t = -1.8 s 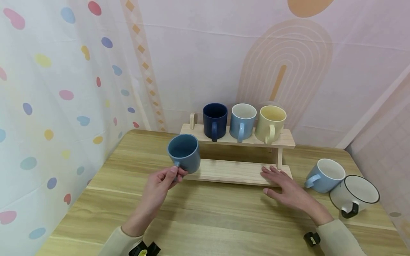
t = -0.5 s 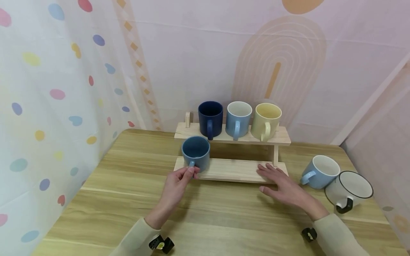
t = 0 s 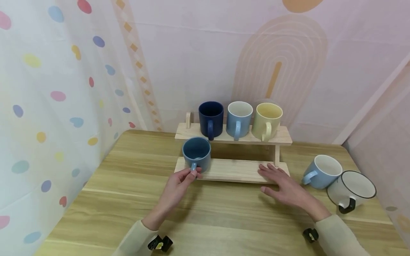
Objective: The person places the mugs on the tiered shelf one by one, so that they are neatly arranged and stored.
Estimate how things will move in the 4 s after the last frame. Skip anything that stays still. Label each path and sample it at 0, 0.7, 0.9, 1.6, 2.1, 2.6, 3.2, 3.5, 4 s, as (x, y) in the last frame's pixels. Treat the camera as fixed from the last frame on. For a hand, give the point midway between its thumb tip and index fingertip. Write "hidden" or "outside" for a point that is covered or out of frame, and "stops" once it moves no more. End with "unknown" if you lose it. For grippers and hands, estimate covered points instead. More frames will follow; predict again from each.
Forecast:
left hand: (190, 173) (172, 165) (168, 165) (174, 167) stops

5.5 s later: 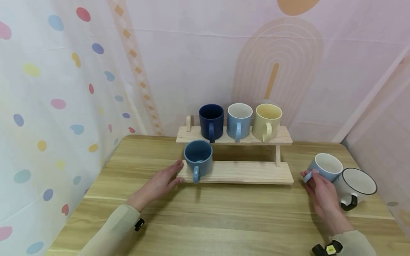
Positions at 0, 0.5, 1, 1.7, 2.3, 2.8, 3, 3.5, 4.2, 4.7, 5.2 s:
light blue mug with white interior: (324, 169) (323, 168) (318, 165) (322, 161) (314, 161) (303, 161) (297, 161) (280, 161) (255, 163) (242, 161) (234, 162)
right hand: (297, 169) (299, 171) (303, 173) (305, 171) (300, 175) (291, 177) (286, 178) (271, 181) (247, 181) (234, 179) (225, 177)

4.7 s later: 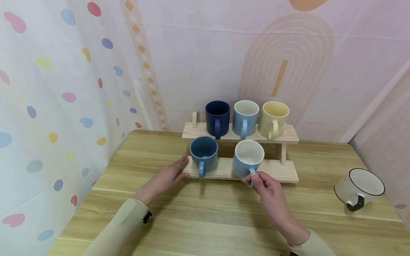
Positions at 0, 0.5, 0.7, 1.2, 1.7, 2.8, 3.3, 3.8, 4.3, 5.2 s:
light blue mug with white interior: (248, 159) (239, 159) (237, 158) (233, 156) stops
right hand: (239, 176) (230, 174) (227, 174) (223, 170) (221, 168) (221, 168) (235, 168) (267, 162) (303, 158) (362, 177)

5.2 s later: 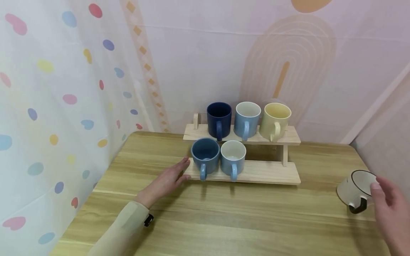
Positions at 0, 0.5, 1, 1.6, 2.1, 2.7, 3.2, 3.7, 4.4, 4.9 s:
white mug with black rim and handle: (357, 189) (357, 189) (357, 189) (357, 189) (363, 190) (364, 187) (363, 182) (349, 175) (329, 169) (312, 167)
right hand: (366, 179) (377, 189) unknown

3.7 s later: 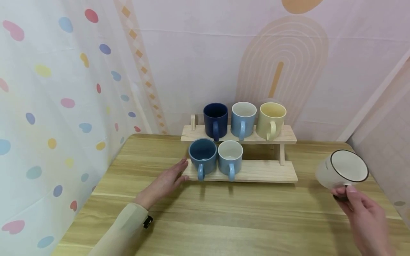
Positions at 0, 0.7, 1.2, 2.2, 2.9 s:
white mug with black rim and handle: (342, 171) (322, 166) (306, 164) (269, 161) (257, 159)
right hand: (331, 188) (312, 185) (296, 183) (261, 176) (249, 171)

